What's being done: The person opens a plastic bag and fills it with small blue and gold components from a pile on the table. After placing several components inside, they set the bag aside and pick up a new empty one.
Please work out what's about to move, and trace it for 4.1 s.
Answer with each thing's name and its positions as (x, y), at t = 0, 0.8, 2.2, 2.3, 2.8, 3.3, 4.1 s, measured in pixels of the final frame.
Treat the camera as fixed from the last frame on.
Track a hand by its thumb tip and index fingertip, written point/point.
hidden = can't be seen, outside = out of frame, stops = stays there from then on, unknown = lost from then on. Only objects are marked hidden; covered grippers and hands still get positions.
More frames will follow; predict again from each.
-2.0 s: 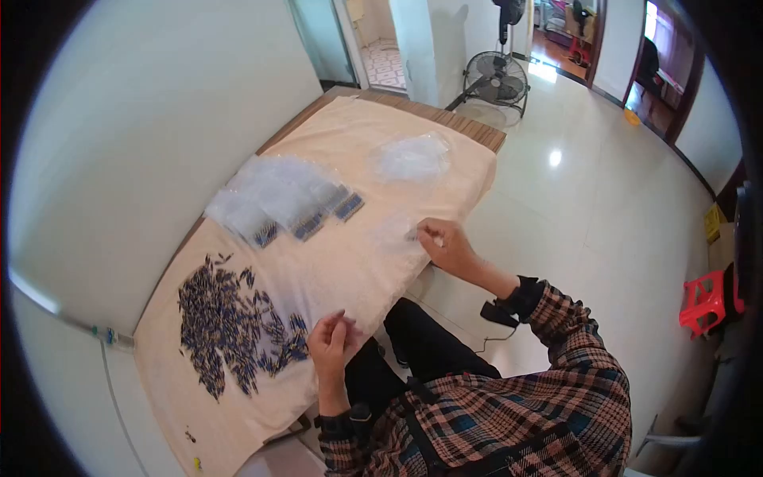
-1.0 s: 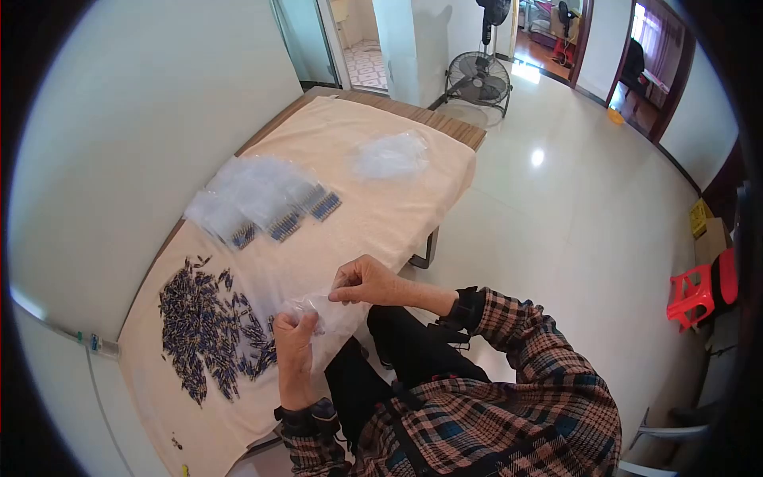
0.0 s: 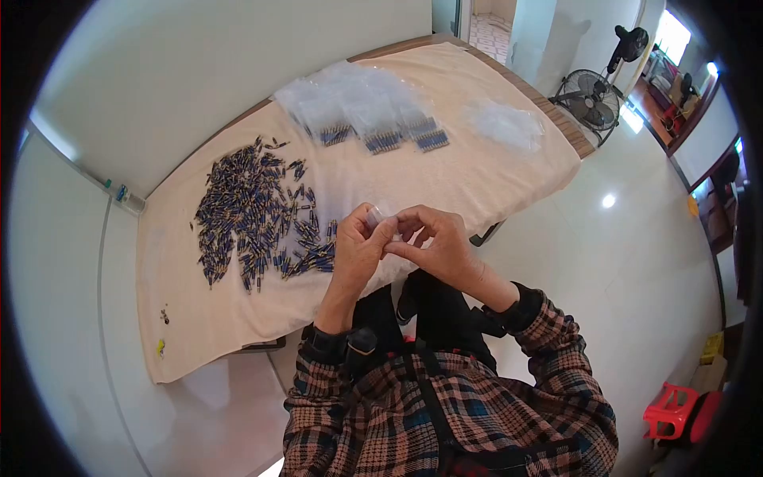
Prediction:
clear plastic zip bag: (384, 229) (396, 241) (402, 247) (400, 247) (405, 246) (411, 241) (418, 232)
left hand: (392, 219)/(388, 226) (386, 229)/(391, 232) (394, 234)/(390, 236) (396, 238)/(392, 237) (400, 240)/(395, 239) (411, 249)/(404, 248) (425, 263)/(429, 260)
right hand: (393, 244)/(398, 224) (408, 228)/(402, 234) (409, 235)/(403, 235) (409, 239)/(403, 237) (404, 252)/(395, 226) (409, 232)/(409, 224) (405, 220)/(420, 224)

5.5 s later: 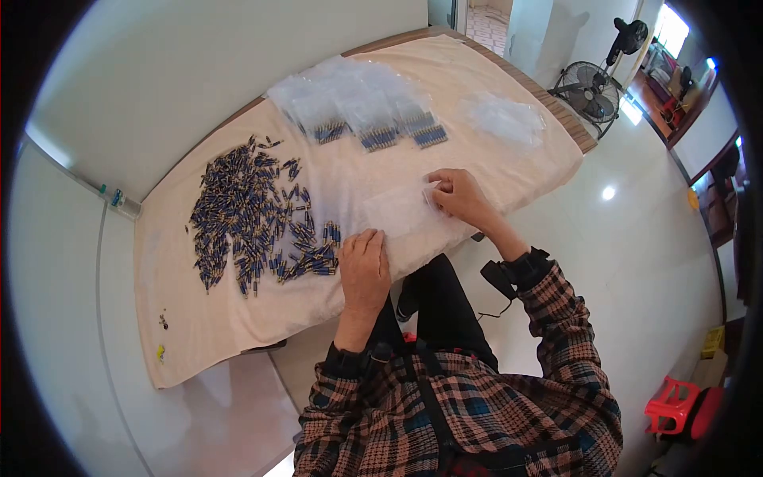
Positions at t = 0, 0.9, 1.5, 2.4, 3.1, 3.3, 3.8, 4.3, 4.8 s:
small heap of blue and gold components: (310, 254) (311, 256) (293, 250) (281, 250) (309, 217) (306, 221) (312, 244) (315, 229) (315, 229)
left hand: (381, 249)/(380, 234) (303, 281)/(292, 261) (298, 278)/(289, 264) (307, 301)/(308, 295) (309, 303)/(307, 296) (309, 304)/(309, 293) (306, 303)/(309, 294) (305, 301)/(310, 291) (300, 250)/(293, 236)
right hand: (429, 194)/(427, 187) (341, 265)/(331, 245) (312, 249)/(297, 236) (282, 270)/(265, 262) (291, 191)/(291, 185) (296, 222)/(288, 204) (312, 240)/(302, 233) (317, 226)/(307, 227) (333, 217)/(318, 208)

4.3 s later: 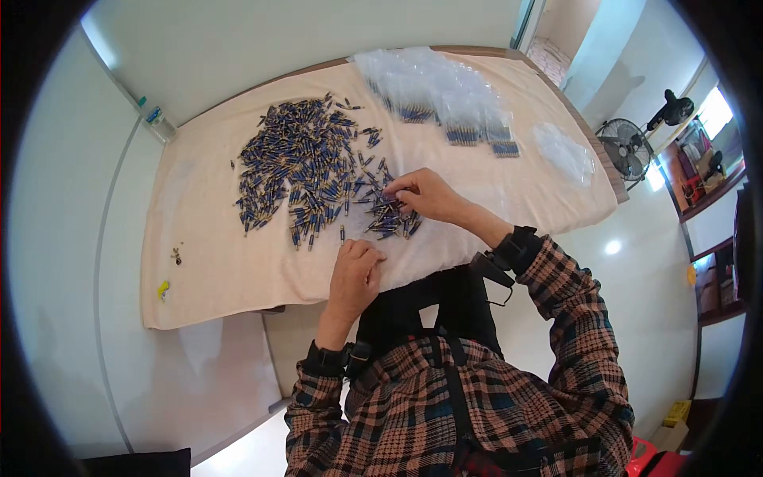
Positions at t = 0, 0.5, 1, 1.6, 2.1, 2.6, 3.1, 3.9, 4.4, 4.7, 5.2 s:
bunch of blue and gold components: hidden hidden hidden (364, 209) (400, 202) (413, 208) (413, 210) (426, 199) (430, 203) (420, 212) (425, 206)
left hand: (370, 266)/(380, 257) (380, 214)/(380, 199) (394, 221)/(392, 203) (368, 211)/(366, 208) (391, 195)/(391, 192) (408, 206)/(410, 204) (407, 205)/(410, 206) (419, 206)/(417, 208) (409, 201)/(407, 199) (413, 218)/(413, 216) (412, 222)/(412, 220)
right hand: (399, 197)/(386, 194) (426, 192)/(412, 179) (419, 213)/(413, 196) (417, 217)/(412, 200) (411, 218)/(410, 204) (417, 213)/(415, 206) (424, 209)/(420, 204) (439, 201)/(437, 198) (432, 208)/(431, 204) stops

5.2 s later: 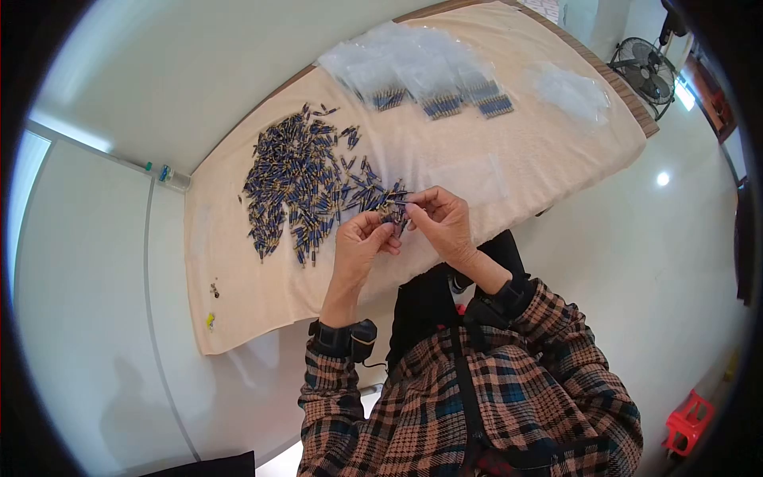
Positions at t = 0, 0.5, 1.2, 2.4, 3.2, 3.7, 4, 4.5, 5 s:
bunch of blue and gold components: (401, 203) (389, 213) (399, 263) (416, 237) (525, 180) (510, 171) (508, 181) (508, 178) (491, 182)
left hand: (391, 223)/(392, 221) (387, 216)/(388, 215) (394, 268)/(402, 261) (382, 214)/(375, 216) (431, 212)/(429, 195) (465, 210)/(466, 179) stops
right hand: (406, 209)/(406, 201) (401, 220)/(401, 215) (401, 268)/(396, 257) (424, 236)/(422, 231) (537, 185)/(533, 181) (522, 167)/(518, 166) (519, 172)/(517, 173) (516, 169)/(516, 171) (501, 179)/(499, 178)

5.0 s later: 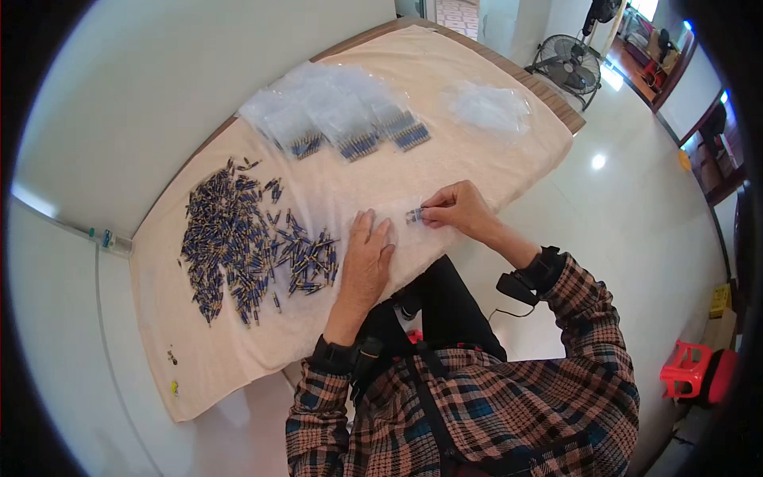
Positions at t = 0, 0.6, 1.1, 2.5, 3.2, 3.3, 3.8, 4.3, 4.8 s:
bunch of blue and gold components: (415, 216) (402, 220) (400, 223) (403, 217) stops
bunch of blue and gold components: hidden hidden hidden hidden hidden (315, 264) (329, 259) (334, 266) (333, 284)
left hand: (387, 247)/(387, 220) (408, 243)/(401, 237) (401, 253)/(403, 244) (334, 259)/(321, 261) (325, 267)/(317, 267) (321, 266)/(315, 266) (327, 259)/(330, 264) (322, 264)/(326, 264) (337, 290)/(337, 286)
right hand: (423, 212)/(422, 211) (415, 219)/(416, 214) (416, 226)/(416, 210) (433, 210)/(414, 178) (341, 265)/(333, 249) (343, 265)/(336, 251) (339, 273)/(337, 262) (343, 269)/(343, 262) (343, 286)/(342, 280)

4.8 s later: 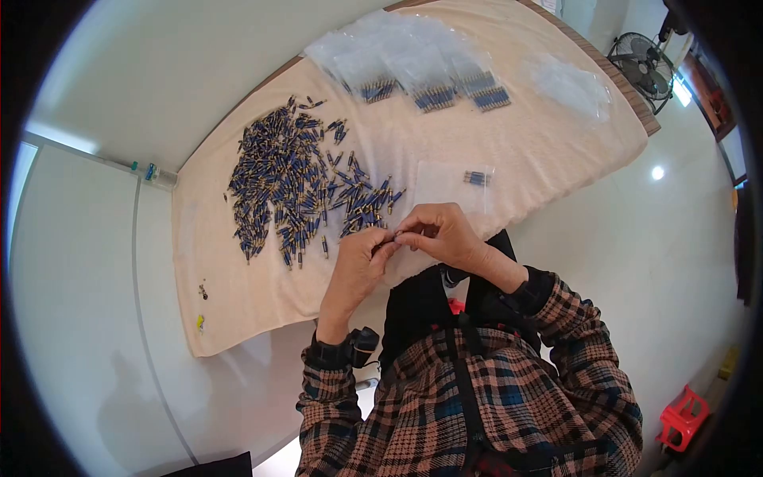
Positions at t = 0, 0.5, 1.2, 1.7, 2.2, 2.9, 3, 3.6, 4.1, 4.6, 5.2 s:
bunch of blue and gold components: (391, 236) (394, 247) (391, 229) (400, 224) (400, 225) (395, 236) (397, 240) (458, 259) (517, 196) (501, 186) (478, 194)
left hand: (394, 243)/(395, 240) (389, 209)/(387, 195) (373, 228)/(372, 221) (397, 225)/(394, 206) (395, 232)/(401, 233) (391, 242)/(398, 248) (394, 248)/(401, 256) (453, 265)/(455, 272) (451, 191)/(458, 164) stops
right hand: (401, 240)/(402, 234) (400, 252)/(401, 245) (400, 234)/(401, 228) (402, 234)/(400, 228) (404, 228)/(402, 224) (402, 237)/(400, 233) (403, 243)/(400, 238) (468, 265)/(465, 256) (529, 190)/(525, 188) (509, 181)/(505, 181) (489, 193)/(492, 194)

